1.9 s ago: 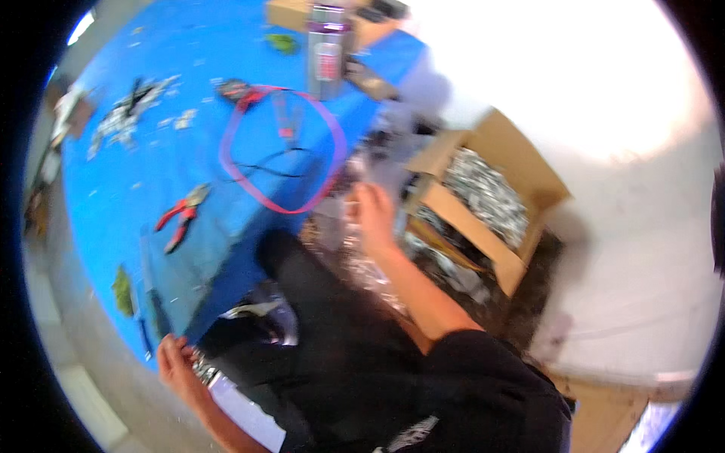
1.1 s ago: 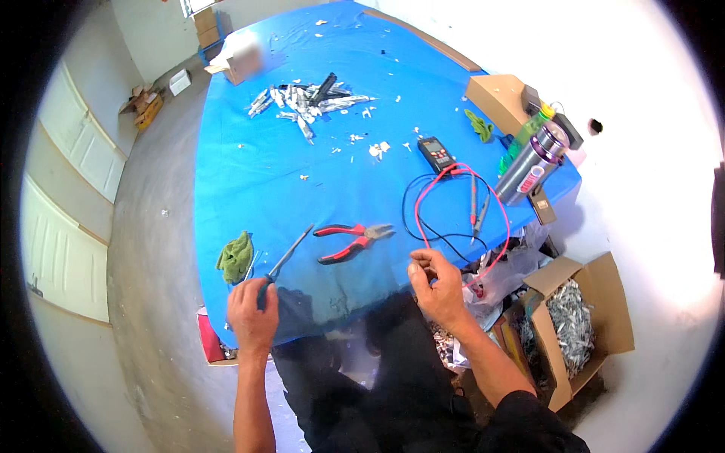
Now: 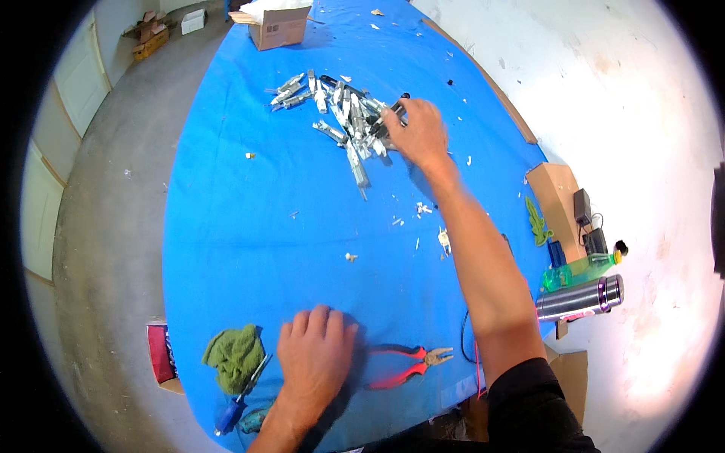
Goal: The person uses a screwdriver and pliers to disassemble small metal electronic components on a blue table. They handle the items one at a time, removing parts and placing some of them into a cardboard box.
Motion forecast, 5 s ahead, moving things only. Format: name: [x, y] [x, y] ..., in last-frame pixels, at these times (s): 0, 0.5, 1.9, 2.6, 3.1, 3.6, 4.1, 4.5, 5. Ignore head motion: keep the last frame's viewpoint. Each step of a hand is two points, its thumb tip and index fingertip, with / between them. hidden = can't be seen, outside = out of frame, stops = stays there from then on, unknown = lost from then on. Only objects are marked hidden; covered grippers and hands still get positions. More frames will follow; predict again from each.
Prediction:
black and silver component with metal shaft: [389, 116] [391, 133] [415, 262] stops
bunch of white and metal components: [349, 117] [354, 124] [338, 149] [349, 209] stops
small metal wire piece: hidden hidden hidden [371, 119] [371, 119] [362, 120] [352, 131] [353, 127] [355, 121]
left hand: [349, 332]/[336, 318] [357, 340]/[343, 322] [382, 365]/[376, 348] [369, 360]/[360, 350] [344, 331]/[337, 315] [344, 343]/[336, 326] [344, 338]/[336, 322] stops
right hand: [386, 116]/[400, 106] [362, 100]/[381, 107] [293, 83]/[330, 73] [315, 165]/[310, 142] [378, 144]/[374, 132] [369, 130]/[367, 124] [365, 140]/[357, 136] [346, 150]/[341, 148] [366, 131]/[370, 131]

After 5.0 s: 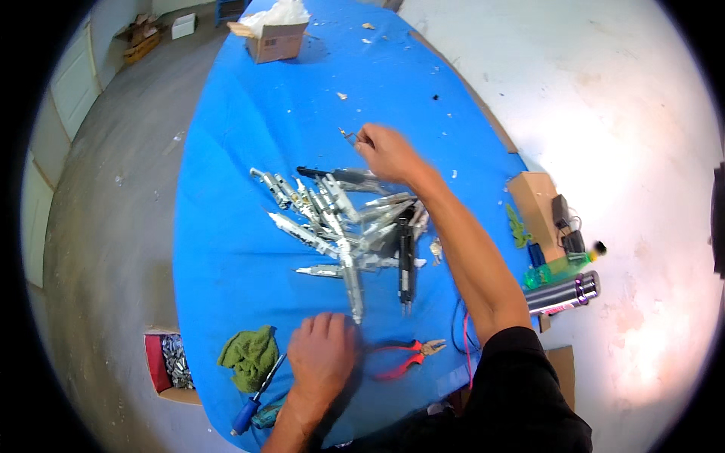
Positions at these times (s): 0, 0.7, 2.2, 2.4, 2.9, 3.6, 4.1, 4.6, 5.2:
black and silver component with metal shaft: [409, 263] [409, 263] [402, 256] [408, 265] [432, 298] [468, 409] [485, 418] [485, 418] [434, 447]
slim black component with metal shaft: [402, 260] [402, 260] [393, 253] [398, 259] [415, 296] [347, 393] [304, 332] [299, 306] [299, 306]
small metal wire piece: [349, 137] [559, 405] hidden hidden hidden hidden hidden hidden hidden
left hand: [348, 333]/[342, 320] [323, 304]/[314, 290] [340, 325]/[334, 315] [339, 324]/[333, 314] [367, 332]/[353, 319] [347, 388]/[346, 393] [303, 322]/[305, 327] [289, 301]/[277, 291] outside/[376, 449]
right hand: [358, 147]/[361, 145] [565, 401]/[563, 403] [391, 282]/[403, 272] [399, 282]/[402, 272] [413, 331]/[411, 312] [442, 425]/[433, 407] [460, 438]/[452, 418] [463, 436]/[454, 416] outside/[397, 443]

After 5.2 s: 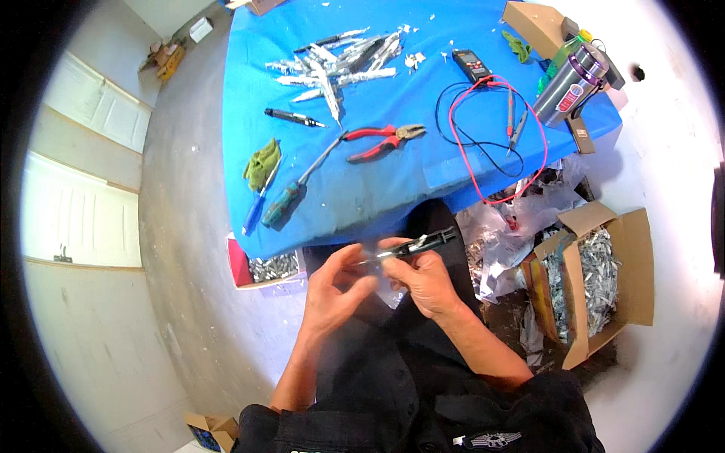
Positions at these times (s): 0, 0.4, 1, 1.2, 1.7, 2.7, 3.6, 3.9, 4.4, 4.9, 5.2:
black and silver component with metal shaft: [412, 246] [372, 269] [364, 291] [366, 299] [362, 300] [362, 290] [354, 287] [352, 286] [355, 291] [354, 290] [358, 285]
left hand: [368, 274]/[358, 251] [333, 287]/[333, 281] [327, 294]/[327, 294] [327, 294]/[329, 296] [322, 293]/[326, 294] [354, 303]/[343, 295] [360, 301]/[358, 295] [359, 302]/[359, 297] [354, 299]/[351, 299] [350, 299]/[346, 298] [349, 295]/[342, 286]
right hand: [386, 261]/[382, 246] [389, 271]/[388, 253] [390, 282]/[388, 274] [386, 288]/[383, 279] [392, 300]/[389, 291] [381, 303]/[374, 288] [369, 314]/[369, 287] [368, 316]/[367, 289] [373, 305]/[370, 287] [373, 302]/[370, 290] [373, 298]/[371, 283]

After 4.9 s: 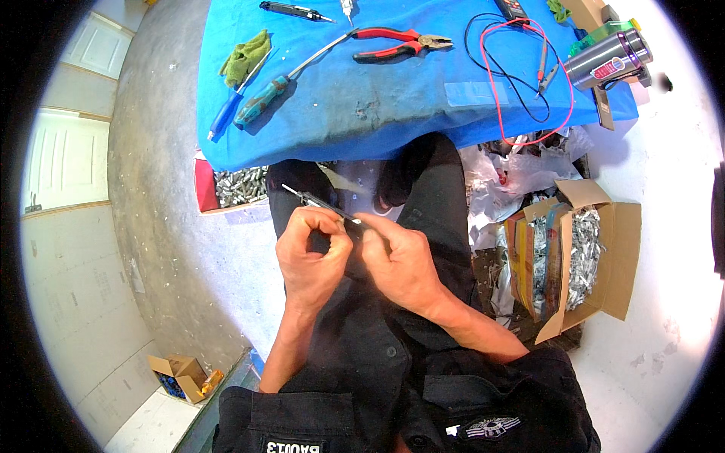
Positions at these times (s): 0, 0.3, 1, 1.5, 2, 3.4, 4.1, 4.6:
black and silver component with metal shaft: [343, 216] [349, 209] [361, 200] [360, 191] [355, 195] [345, 197] stops
left hand: [336, 228]/[331, 225] [336, 222]/[328, 209] [336, 218]/[331, 218] [334, 215]/[333, 206] [356, 216]/[353, 216] [353, 220]/[357, 223] stops
right hand: [365, 234]/[362, 218] [366, 228]/[364, 209] [381, 222]/[378, 206] [377, 223]/[378, 194] [373, 226]/[375, 193] [371, 227]/[367, 197] stops

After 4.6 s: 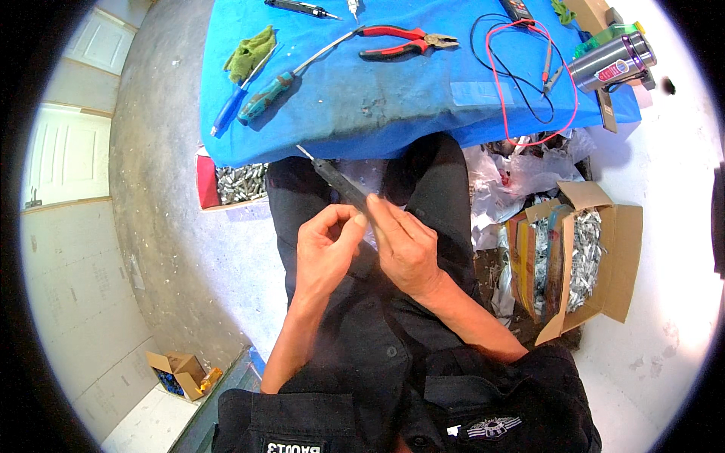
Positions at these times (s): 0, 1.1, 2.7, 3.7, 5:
black and silver component with metal shaft: [349, 194] [381, 197] [400, 200] [400, 200] [389, 211]
left hand: [359, 218]/[363, 221] [373, 239]/[374, 235] [333, 201]/[339, 196] [334, 192]/[344, 201] [325, 200]/[326, 195]
right hand: [376, 223]/[374, 195] [387, 207]/[372, 193] [413, 195]/[386, 191] [385, 209]/[378, 206] [391, 213]/[367, 207]

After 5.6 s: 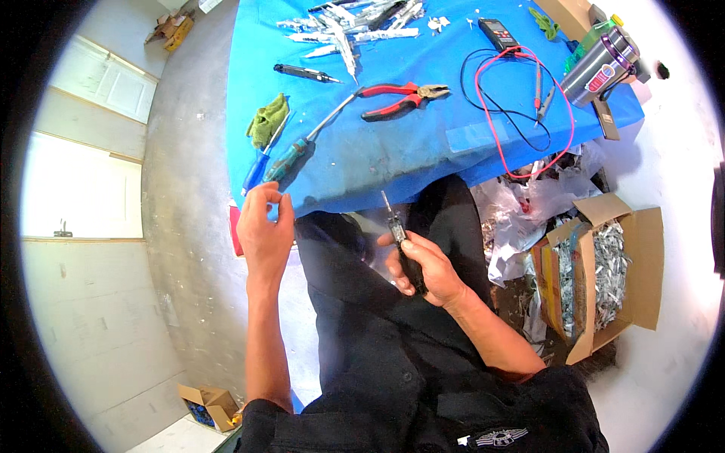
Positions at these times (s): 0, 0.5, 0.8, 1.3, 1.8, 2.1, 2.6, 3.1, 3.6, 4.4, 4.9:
teal-handled screwdriver: [309, 138] [302, 142] [305, 217] [301, 228] [300, 152] stops
blue-handled screwdriver: [266, 152] [266, 152] [266, 152] [266, 152] [266, 154] [252, 156] [338, 260] [342, 254] [344, 254] [348, 249] [342, 243]
black and silver component with metal shaft: [404, 249] [397, 227] [392, 216] [393, 213] [394, 212] [389, 211] [385, 204] [385, 206] [384, 203] [385, 198] [380, 197]
left hand: [283, 198]/[278, 195] [293, 165]/[282, 152] [291, 256]/[284, 238] [291, 263]/[280, 245] [263, 169]/[251, 159] [249, 177]/[243, 169] [325, 281]/[327, 261] [330, 273]/[329, 257] [332, 276]/[336, 260] [338, 272]/[343, 247] [335, 255]/[329, 242]
right hand: [406, 240]/[384, 243] [403, 213]/[374, 216] [398, 204]/[374, 206] [399, 203]/[378, 205] [401, 204]/[381, 210] [395, 200]/[373, 206] [397, 199]/[375, 205] [395, 199]/[376, 204] [395, 197]/[377, 204] [394, 201]/[379, 207] [391, 200]/[384, 225]

